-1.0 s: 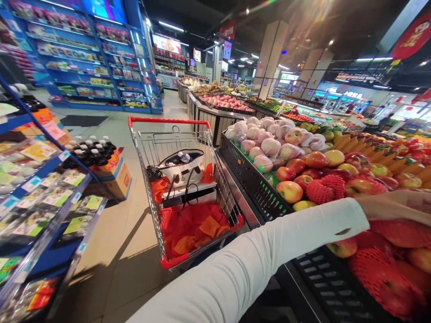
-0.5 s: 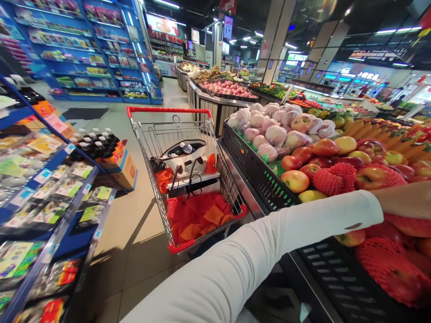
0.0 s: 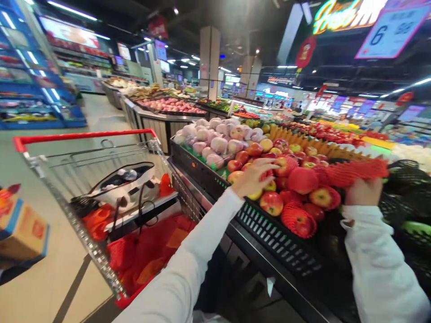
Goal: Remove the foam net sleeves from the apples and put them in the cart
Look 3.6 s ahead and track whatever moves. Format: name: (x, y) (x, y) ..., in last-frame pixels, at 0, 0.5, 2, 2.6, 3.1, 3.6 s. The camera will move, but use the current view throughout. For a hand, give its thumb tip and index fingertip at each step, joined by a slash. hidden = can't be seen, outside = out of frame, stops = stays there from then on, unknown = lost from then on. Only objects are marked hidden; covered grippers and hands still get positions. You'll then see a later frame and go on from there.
red foam net sleeve: (356, 171) (343, 174) (337, 180) (330, 174) (321, 164) (317, 166)
red-yellow apple: (235, 178) (240, 179) (328, 168) (319, 160) stops
left hand: (276, 177)/(280, 168) (243, 185)/(236, 171) (325, 174)/(331, 162) (321, 167)/(318, 151) unknown
right hand: (346, 169)/(356, 160) (329, 172)/(346, 160) (312, 179)/(333, 158) (322, 179)/(330, 176) (326, 174)/(326, 166) (336, 170)/(331, 164)

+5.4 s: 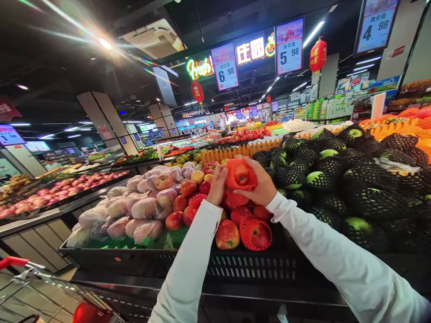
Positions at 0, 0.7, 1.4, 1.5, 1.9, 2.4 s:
red foam net sleeve: (240, 179) (252, 171) (251, 169) (251, 169) (242, 180) (240, 180)
red-yellow apple: (240, 175) (251, 172) (251, 170) (250, 170) (242, 180) (240, 180)
left hand: (226, 168)/(229, 168) (244, 177)/(239, 177) (245, 182)/(235, 173) (242, 177)/(234, 170) (244, 192)/(241, 165) (247, 191)/(239, 161)
right hand: (234, 192)/(241, 158) (238, 186)/(256, 158) (245, 176)/(256, 159) (243, 178)/(257, 159) (239, 194)/(243, 165) (238, 191)/(243, 160)

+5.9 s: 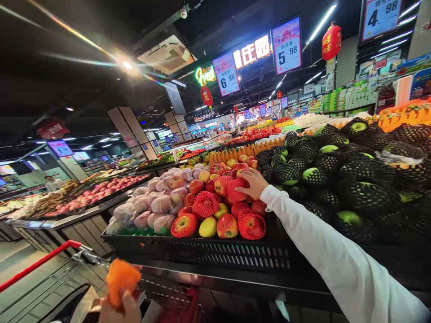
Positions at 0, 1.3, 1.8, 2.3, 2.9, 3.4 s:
orange foam net sleeve: (122, 279) (232, 198) (228, 194) (228, 198) (228, 201) hidden
left hand: (129, 288)/(124, 290) (224, 211)/(223, 206) (221, 209)/(221, 203) (218, 211)/(210, 203) (228, 211)/(207, 199) (214, 216)/(212, 207)
right hand: (236, 190)/(237, 178) (230, 190)/(237, 187) (231, 187)/(240, 186) (229, 190)/(236, 188) (234, 184)/(236, 186) unknown

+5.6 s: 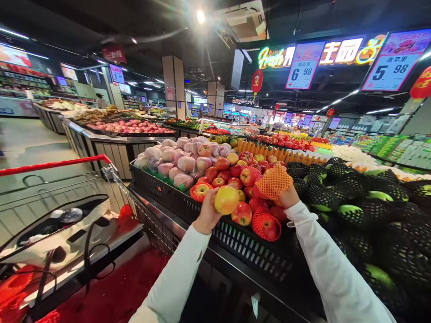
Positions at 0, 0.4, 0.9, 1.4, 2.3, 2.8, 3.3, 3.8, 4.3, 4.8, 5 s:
orange foam net sleeve: (274, 183) (265, 191) (266, 193) (263, 197) (257, 195) (250, 191) (257, 187) (252, 186) (255, 188) (232, 163) (256, 150)
yellow apple: (226, 199) (246, 184) (251, 191) (251, 195) (254, 195) (250, 192) (257, 188) (252, 186) (255, 188) (232, 163) (256, 151)
left hand: (220, 187)/(234, 185) (252, 190)/(242, 178) (261, 207)/(254, 182) (257, 202)/(250, 185) (253, 193)/(252, 189) (238, 183)/(237, 189) (253, 201)/(247, 175) (256, 200)/(245, 177) (259, 203)/(248, 181) (242, 168)/(226, 161) (261, 158)/(248, 147)
right hand: (267, 183)/(265, 171) (256, 195)/(252, 182) (254, 199)/(250, 187) (252, 203)/(246, 192) (252, 206)/(249, 194) (252, 205)/(252, 187) (259, 202)/(263, 177) (260, 199)/(259, 178) (251, 197)/(256, 179) (280, 177)/(286, 173) (276, 182)/(283, 174)

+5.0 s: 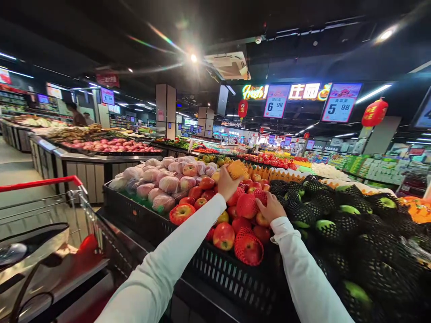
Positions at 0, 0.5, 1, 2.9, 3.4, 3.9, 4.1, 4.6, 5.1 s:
orange foam net sleeve: (236, 170) (254, 180) (250, 178) (241, 181) stops
yellow apple: (236, 170) (254, 180) (250, 178) (241, 181) stops
orange foam net sleeve: hidden hidden hidden hidden (134, 321) outside outside outside outside
left hand: (242, 177)/(230, 167) (247, 187)/(253, 173) (249, 186)/(249, 171) unknown
right hand: (257, 199)/(265, 192) (257, 199)/(264, 193) (257, 199)/(264, 192) (251, 202)/(248, 195) outside outside outside outside outside

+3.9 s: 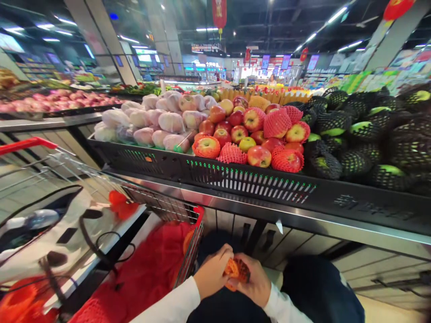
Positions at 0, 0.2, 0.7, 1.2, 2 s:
orange foam net sleeve: (236, 270) (239, 264) (238, 270) (237, 271) (245, 270)
left hand: (224, 274)/(232, 264) (226, 268)/(235, 260) (222, 264)/(234, 250) (238, 280)/(242, 281) (234, 277)/(235, 276)
right hand: (230, 284)/(229, 265) (242, 266)/(245, 261) (244, 283)/(244, 279) (254, 268)/(237, 263) (256, 287)/(244, 273)

